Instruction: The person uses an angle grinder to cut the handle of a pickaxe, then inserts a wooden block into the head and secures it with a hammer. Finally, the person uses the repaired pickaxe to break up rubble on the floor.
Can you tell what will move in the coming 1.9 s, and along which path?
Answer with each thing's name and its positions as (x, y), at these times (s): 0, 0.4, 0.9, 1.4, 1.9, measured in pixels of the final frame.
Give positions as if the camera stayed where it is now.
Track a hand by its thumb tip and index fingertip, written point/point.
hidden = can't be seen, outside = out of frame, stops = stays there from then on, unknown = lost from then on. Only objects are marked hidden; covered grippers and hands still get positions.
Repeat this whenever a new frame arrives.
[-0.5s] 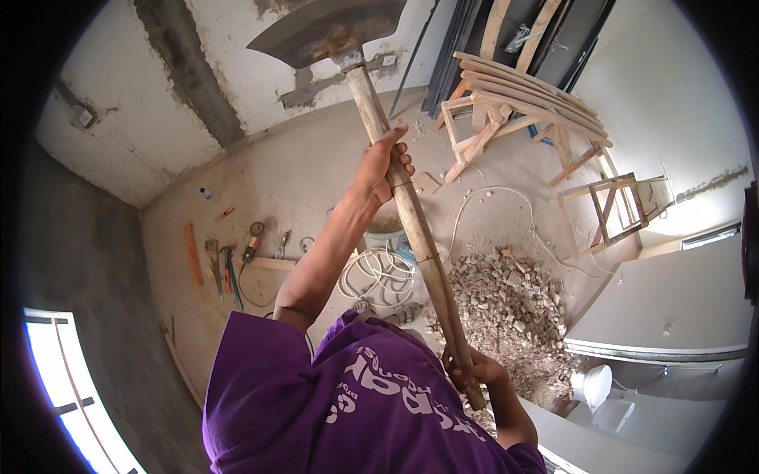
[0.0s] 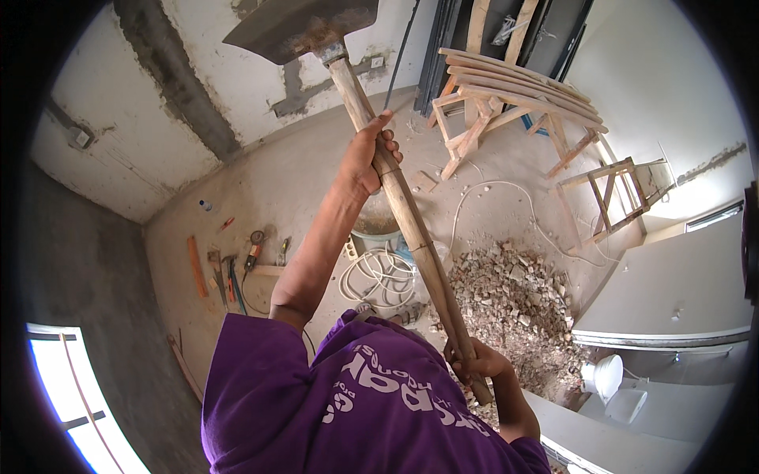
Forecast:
wooden-handled hoe (pickaxe) with wide metal blade: (391, 178) (399, 161) (362, 209) (389, 250) (419, 258)
left hand: (388, 112)/(385, 123) (395, 91)/(391, 99) (352, 156)/(353, 160) (360, 201)/(357, 213) (387, 214)/(386, 224)
right hand: (454, 367)/(449, 359) (460, 364)/(453, 354) (447, 358)/(447, 336) (464, 345)/(472, 337) (488, 333)/(491, 326)

